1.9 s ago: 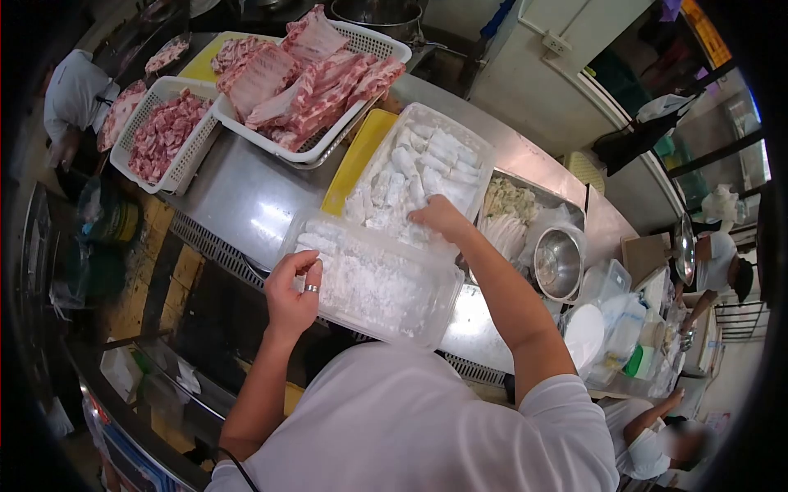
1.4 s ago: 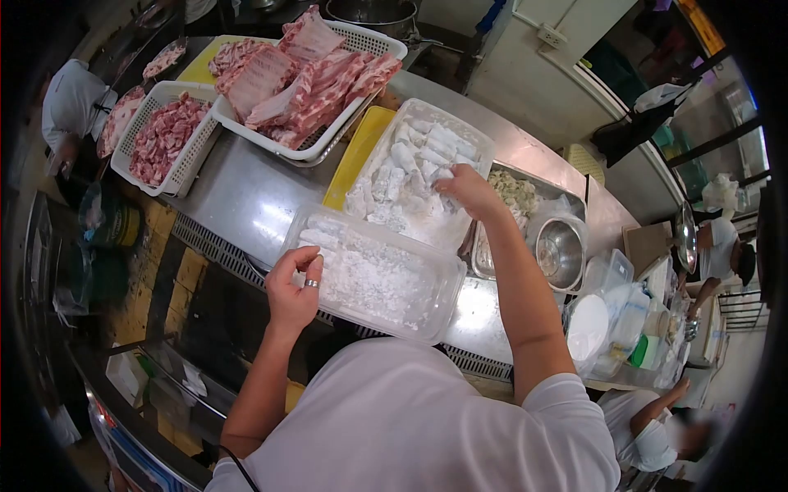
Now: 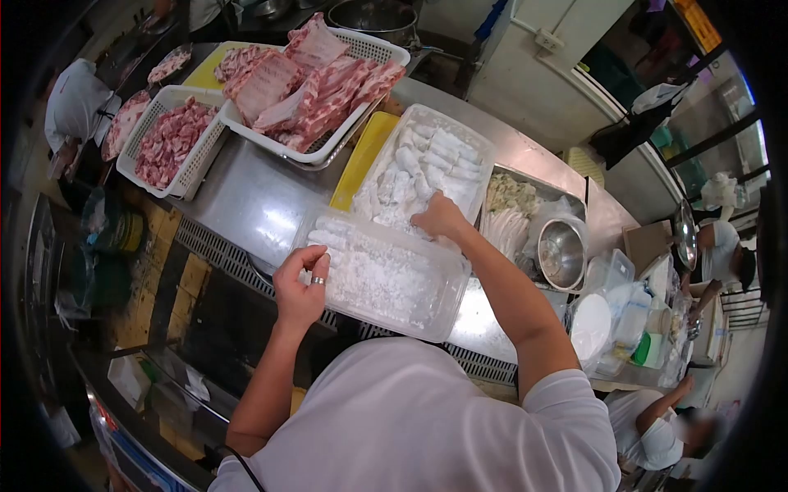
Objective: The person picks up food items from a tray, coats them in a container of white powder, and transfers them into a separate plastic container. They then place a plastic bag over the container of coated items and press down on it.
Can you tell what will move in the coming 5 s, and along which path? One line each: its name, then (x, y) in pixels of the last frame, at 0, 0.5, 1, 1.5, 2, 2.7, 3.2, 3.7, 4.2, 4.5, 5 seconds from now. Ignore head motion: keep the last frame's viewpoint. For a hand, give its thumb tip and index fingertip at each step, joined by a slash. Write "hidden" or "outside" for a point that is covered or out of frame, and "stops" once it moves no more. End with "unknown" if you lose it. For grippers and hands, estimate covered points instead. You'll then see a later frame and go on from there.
bunch of flour-coated rolls: hidden (427, 216) (434, 214) (427, 208) (372, 282) (356, 290) stops
left hand: (325, 258)/(322, 250) (320, 259)/(319, 250) (318, 259)/(316, 250) (292, 251)/(291, 242) (294, 251)/(292, 242) (296, 251)/(295, 242) (344, 268)/(344, 259) stops
right hand: (415, 218)/(437, 204) (422, 210)/(435, 213) (427, 220)/(431, 208) (429, 223)/(424, 209) (385, 298)/(366, 279) (377, 305)/(361, 284) (447, 179)/(454, 174) (418, 198)/(420, 192) (444, 204)/(446, 193) (416, 207)/(424, 199) (418, 202)/(433, 195)

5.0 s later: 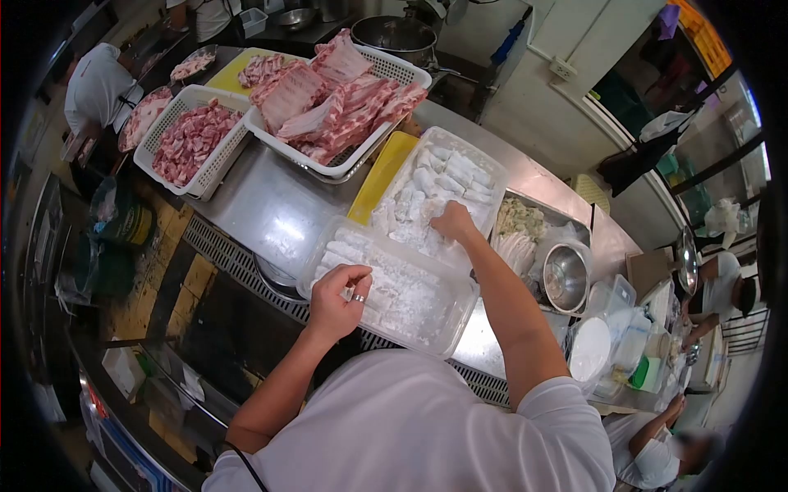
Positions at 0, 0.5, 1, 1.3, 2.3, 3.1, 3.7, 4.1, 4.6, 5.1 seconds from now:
bunch of flour-coated rolls: (440, 224) (446, 226) (441, 225) (452, 219) (379, 281) stops
left hand: (367, 280)/(367, 271) (365, 279)/(365, 270) (332, 270)/(331, 261) (315, 261)/(314, 254) (323, 261)/(321, 254) (354, 274)/(353, 266) stops
right hand: (432, 221)/(446, 216) (455, 227)/(455, 220) (439, 230)/(446, 218) (457, 231)/(448, 212) (398, 302)/(389, 276) (443, 231)/(439, 209) (442, 223)/(441, 222) (445, 219)/(451, 208) (452, 222)/(458, 215) (451, 225)/(455, 217)

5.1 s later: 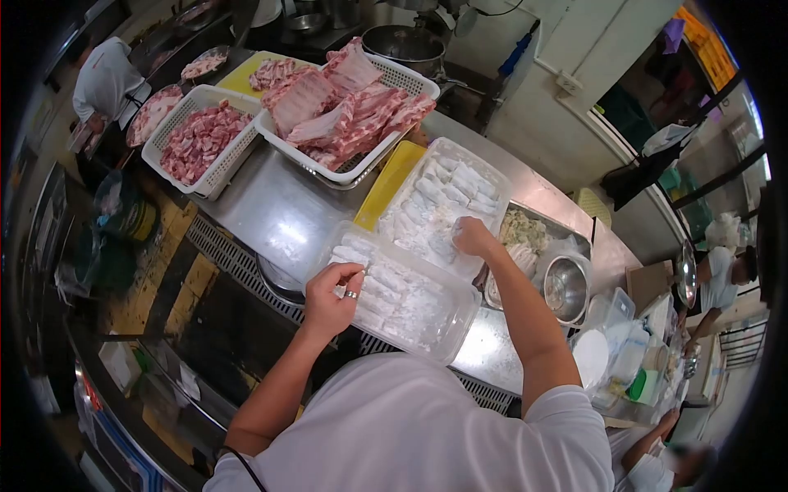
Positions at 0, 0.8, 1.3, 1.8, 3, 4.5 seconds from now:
bunch of flour-coated rolls: (448, 244) (415, 284) hidden hidden hidden hidden
bunch of flour-coated rolls: hidden hidden hidden (422, 242) (446, 243) (420, 296)
right hand: (455, 235)/(459, 227) (417, 293)/(420, 285) (443, 244)/(450, 235) (422, 253)/(427, 239) (444, 234)/(455, 230) (420, 309)/(445, 284)

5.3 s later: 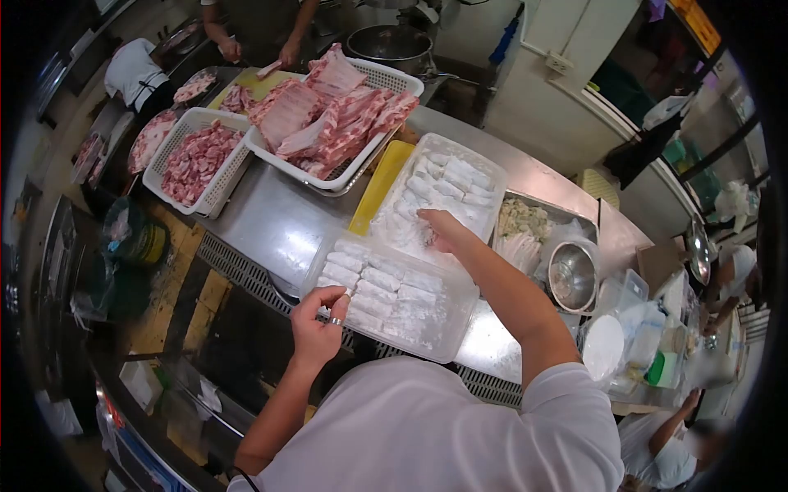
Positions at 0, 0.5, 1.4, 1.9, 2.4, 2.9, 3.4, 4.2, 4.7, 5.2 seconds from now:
bunch of flour-coated rolls: hidden hidden (447, 233) (434, 230) (431, 235) (439, 241) (439, 238) (441, 242) (459, 233) (420, 312)
left hand: (344, 299)/(342, 291) (344, 302)/(343, 294) (363, 299)/(362, 290) (370, 300)/(369, 292) (361, 300)/(360, 292) (367, 296)/(366, 288) (391, 302)/(390, 295) (383, 317)/(382, 309) (347, 322)/(344, 314) (347, 315)/(345, 307)
right hand: (415, 213)/(413, 218) (439, 229)/(445, 220) (444, 207)/(446, 206) (453, 221)/(462, 215) (429, 227)/(438, 225) (455, 228)/(462, 221) (438, 235)/(443, 221) (435, 241)/(442, 230) (454, 233)/(458, 223) (433, 310)/(430, 300)

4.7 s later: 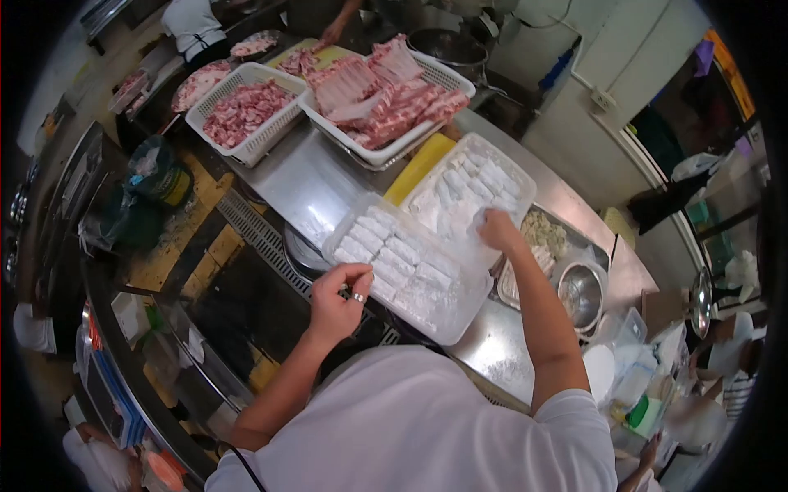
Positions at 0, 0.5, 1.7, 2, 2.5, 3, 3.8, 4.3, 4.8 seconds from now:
bunch of flour-coated rolls: (483, 230) (434, 291) (425, 291) stops
right hand: (478, 228)/(483, 220) (447, 290)/(445, 281) (430, 303)/(447, 278) (507, 226)/(515, 220) (450, 224)/(460, 217) (462, 227)/(465, 218) (472, 244)/(476, 236) (465, 234)/(467, 225) (464, 232)/(472, 225)

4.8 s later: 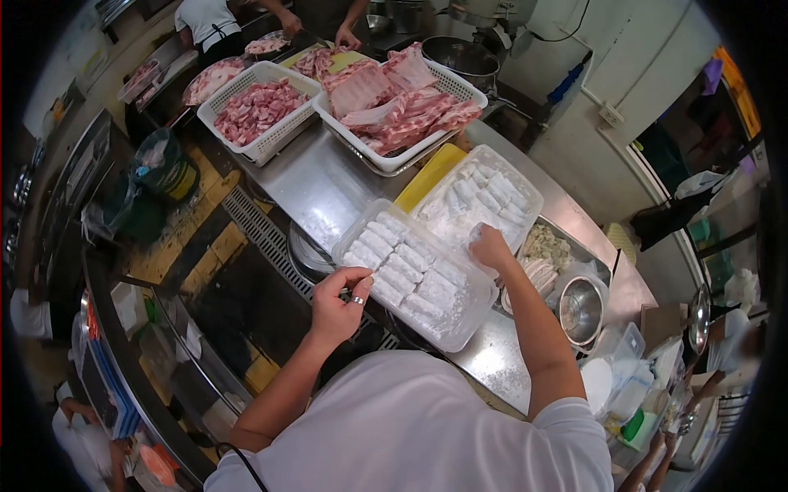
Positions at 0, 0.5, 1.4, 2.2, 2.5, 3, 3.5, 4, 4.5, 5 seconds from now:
bunch of flour-coated rolls: (475, 240) (469, 241) (476, 235) (449, 302) (443, 308) (425, 309) hidden hidden hidden hidden
left hand: (368, 281)/(367, 272) (369, 284)/(368, 276) (371, 284)/(370, 276) (381, 276)/(383, 269) (392, 280)/(394, 271) (380, 283)/(383, 276) (373, 284)/(374, 277) (365, 283)/(366, 275) (410, 309)/(413, 298) (530, 378)/(533, 371)
right hand: (472, 242)/(479, 235) (464, 248)/(468, 234) (470, 239)/(473, 234) (443, 316)/(448, 308) (433, 321)/(442, 316) (436, 321)/(430, 314) (458, 300)/(470, 288) (453, 305)/(465, 293) (502, 259)/(509, 245) (587, 385)/(588, 379)

